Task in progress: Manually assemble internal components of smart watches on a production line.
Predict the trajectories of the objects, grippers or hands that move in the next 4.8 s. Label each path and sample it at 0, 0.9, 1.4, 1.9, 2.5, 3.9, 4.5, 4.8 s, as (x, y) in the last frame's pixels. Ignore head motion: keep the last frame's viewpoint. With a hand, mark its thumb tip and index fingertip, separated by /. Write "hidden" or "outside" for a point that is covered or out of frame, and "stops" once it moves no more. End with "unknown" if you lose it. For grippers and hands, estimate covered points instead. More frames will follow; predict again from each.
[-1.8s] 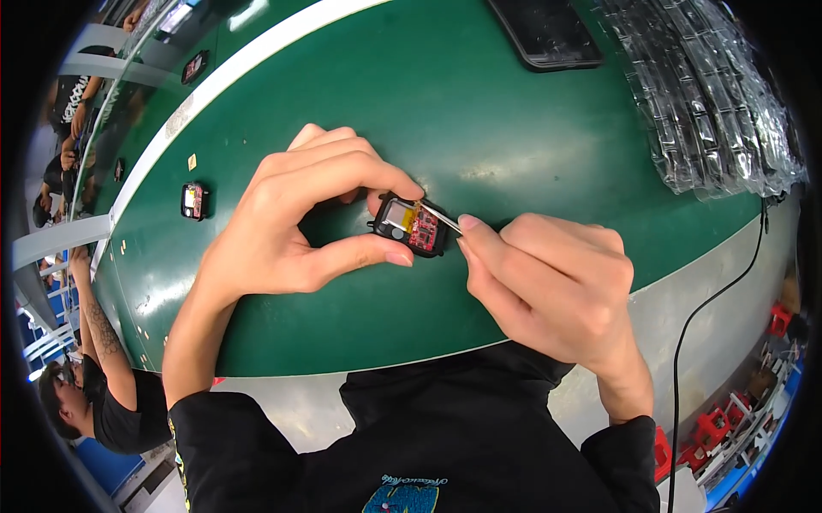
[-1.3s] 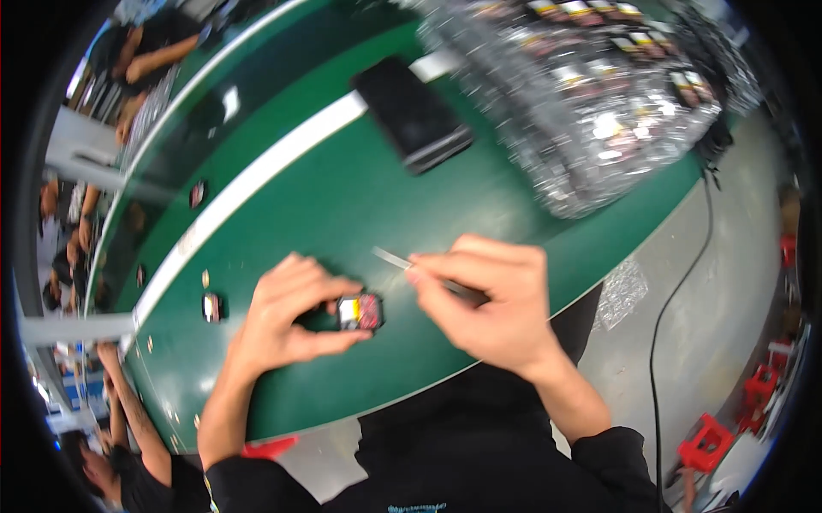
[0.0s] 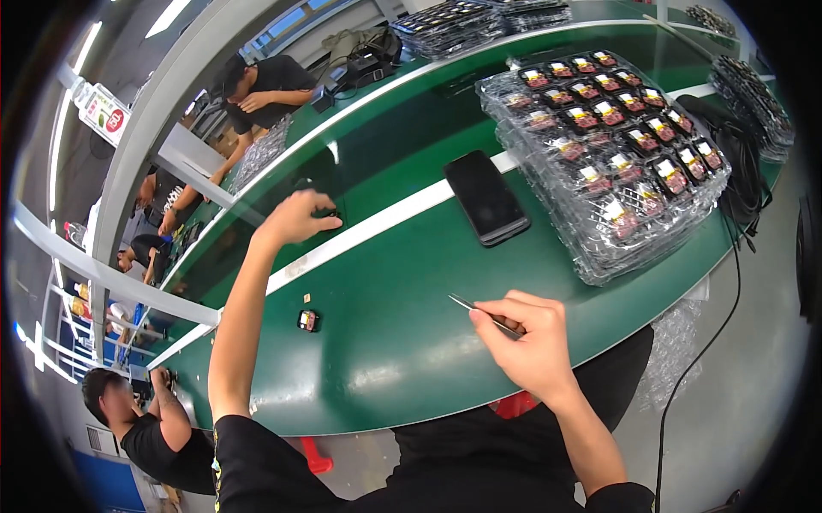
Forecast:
metal tweezers: (488, 317) (491, 316) (495, 317) (481, 332) (477, 336) (477, 340) (476, 344) (483, 328)
open smartwatch case with red circuit board: (327, 215) (421, 316) (427, 318) (437, 338) (435, 342) stops
left hand: (336, 225)/(330, 209) (423, 350)/(424, 279) (422, 346)/(418, 302) (431, 368)/(435, 319) (426, 373)/(430, 320) (423, 375)/(427, 324) (424, 371)/(425, 330) (423, 365)/(427, 323)
right hand: (479, 314)/(478, 306) (485, 314)/(487, 302) (489, 316)/(491, 304) (485, 333)/(479, 324) (475, 338)/(467, 329) (478, 340)/(468, 329) (474, 343)/(464, 334) (476, 327)/(472, 320)

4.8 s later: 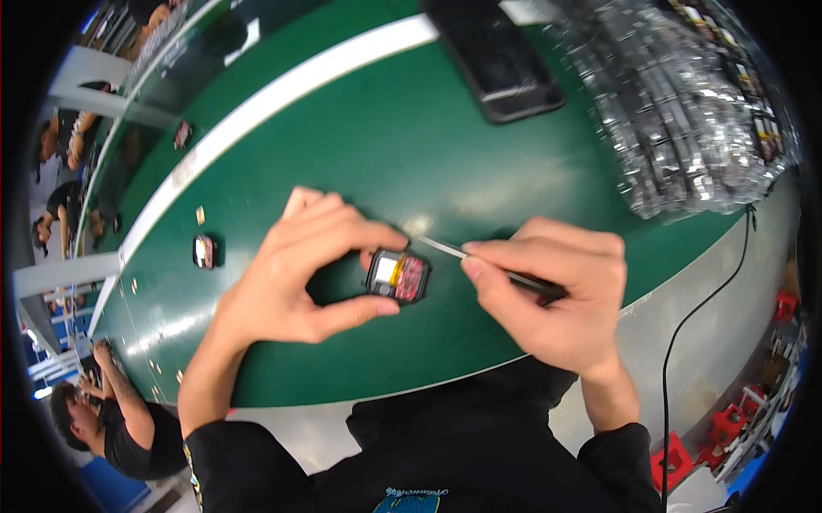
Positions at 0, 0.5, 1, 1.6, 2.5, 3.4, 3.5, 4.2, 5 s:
metal tweezers: (492, 267) (484, 254) (481, 242) (492, 251) (504, 248) (478, 278) (479, 277) (465, 272) (477, 277)
open smartwatch case with red circuit board: (397, 276) (387, 233) (717, 74) stops
open smartwatch case with red circuit board: (182, 135) (182, 135) (182, 135) (204, 115) (386, 243) (402, 276) (402, 277) (401, 271) (396, 280)
left hand: (388, 312)/(389, 248) (411, 266)/(402, 172) (676, 56)/(702, 29) (222, 125)/(226, 97) (383, 276)/(385, 208) (396, 328)/(391, 237) (396, 328)/(390, 236) (396, 324)/(386, 238) (395, 331)/(386, 248)
right hand: (477, 262)/(476, 253) (473, 250)/(470, 235) (466, 237)/(463, 224) (481, 246)/(479, 231) (493, 241)/(494, 226) (468, 270)/(461, 263) (468, 271)/(461, 264) (470, 268)/(460, 253) (471, 276)/(461, 269)

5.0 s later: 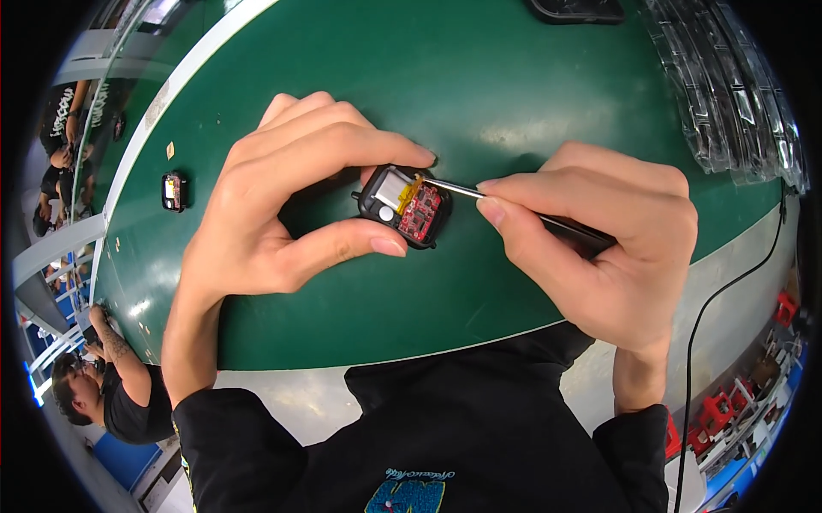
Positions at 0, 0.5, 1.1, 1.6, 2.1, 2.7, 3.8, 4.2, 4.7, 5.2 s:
metal tweezers: (516, 209) (518, 212) (499, 210) (455, 205) (566, 172) (561, 153) (570, 160) (572, 158) (558, 195) (510, 186)
open smartwatch case with red circuit board: (405, 205) (406, 206) (405, 203) (402, 204) (384, 201) hidden hidden hidden hidden hidden
open smartwatch case with red circuit board: (118, 127) (118, 127) (118, 127) (118, 127) (118, 127) (118, 127) (371, 141) (389, 140) (399, 173) (412, 183)
left hand: (400, 277)/(392, 164) (402, 269)/(390, 169) (401, 274)/(397, 162) (400, 272)/(394, 165) (380, 232)/(383, 160) unknown
right hand: (507, 206)/(496, 195) (505, 210)/(495, 196) (507, 208)/(498, 194) (503, 235)/(500, 232) (553, 159)/(560, 139) (545, 139)/(544, 126) (555, 150)/(556, 130) (555, 152)/(560, 130) (535, 191)/(532, 165) (504, 182)/(496, 162)

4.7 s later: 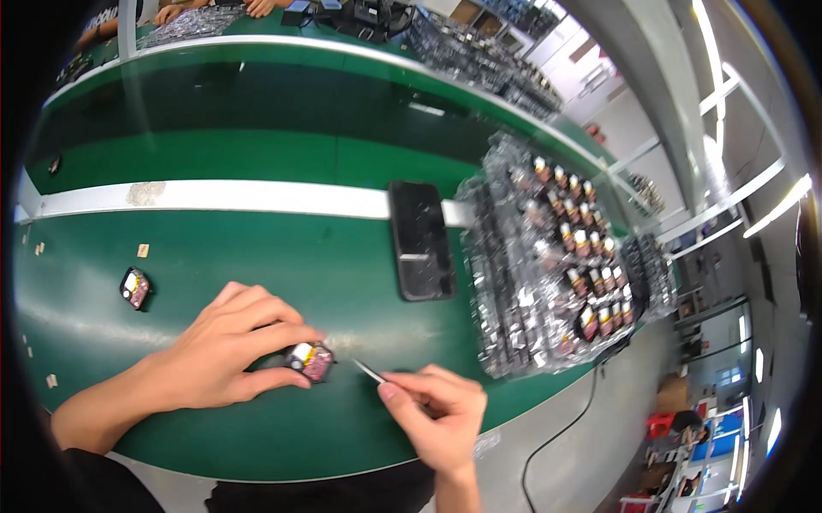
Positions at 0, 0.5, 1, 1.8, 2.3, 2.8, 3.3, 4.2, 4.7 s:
metal tweezers: (396, 389) (370, 381) (370, 381) (368, 379) (368, 379) (369, 381) (368, 380) (367, 385) (367, 388)
left hand: (299, 387)/(312, 339) (301, 403)/(313, 341) (302, 410)/(304, 334) (303, 403)/(302, 335) (299, 403)/(301, 334) (297, 400)/(300, 334) (299, 401)/(302, 335) (289, 419)/(300, 342) (298, 419)/(301, 353)
right hand: (383, 386)/(383, 372) (366, 379)/(364, 368) (368, 382)/(362, 368) (369, 380)/(361, 365) (367, 379)/(359, 364) (368, 380)/(359, 365) (365, 377)/(358, 358) (367, 386)/(357, 374) (363, 388)/(355, 376)

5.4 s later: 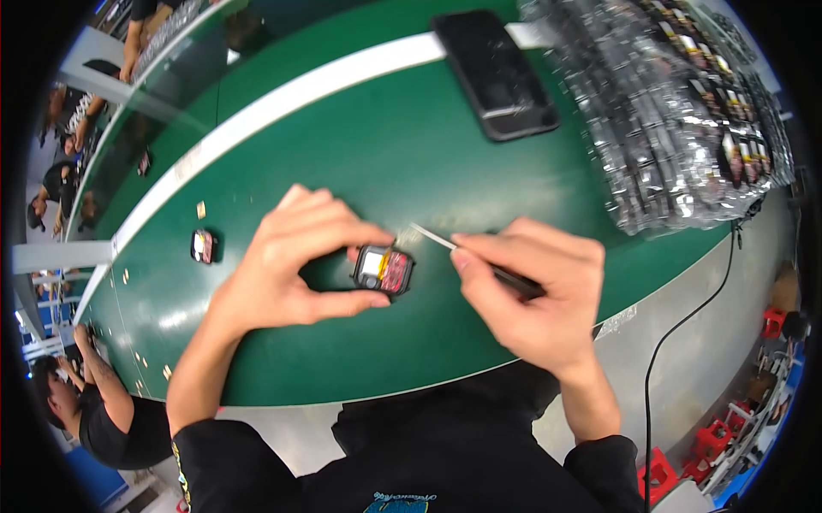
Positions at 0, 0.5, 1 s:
metal tweezers: (475, 259) (482, 244) (470, 239)
open smartwatch case with red circuit board: (383, 269) (441, 103) outside
left hand: (377, 304)/(381, 239) (443, 135)/(461, 60) outside
right hand: (466, 256)/(465, 242) (472, 243)/(470, 229) (461, 241)/(455, 227)

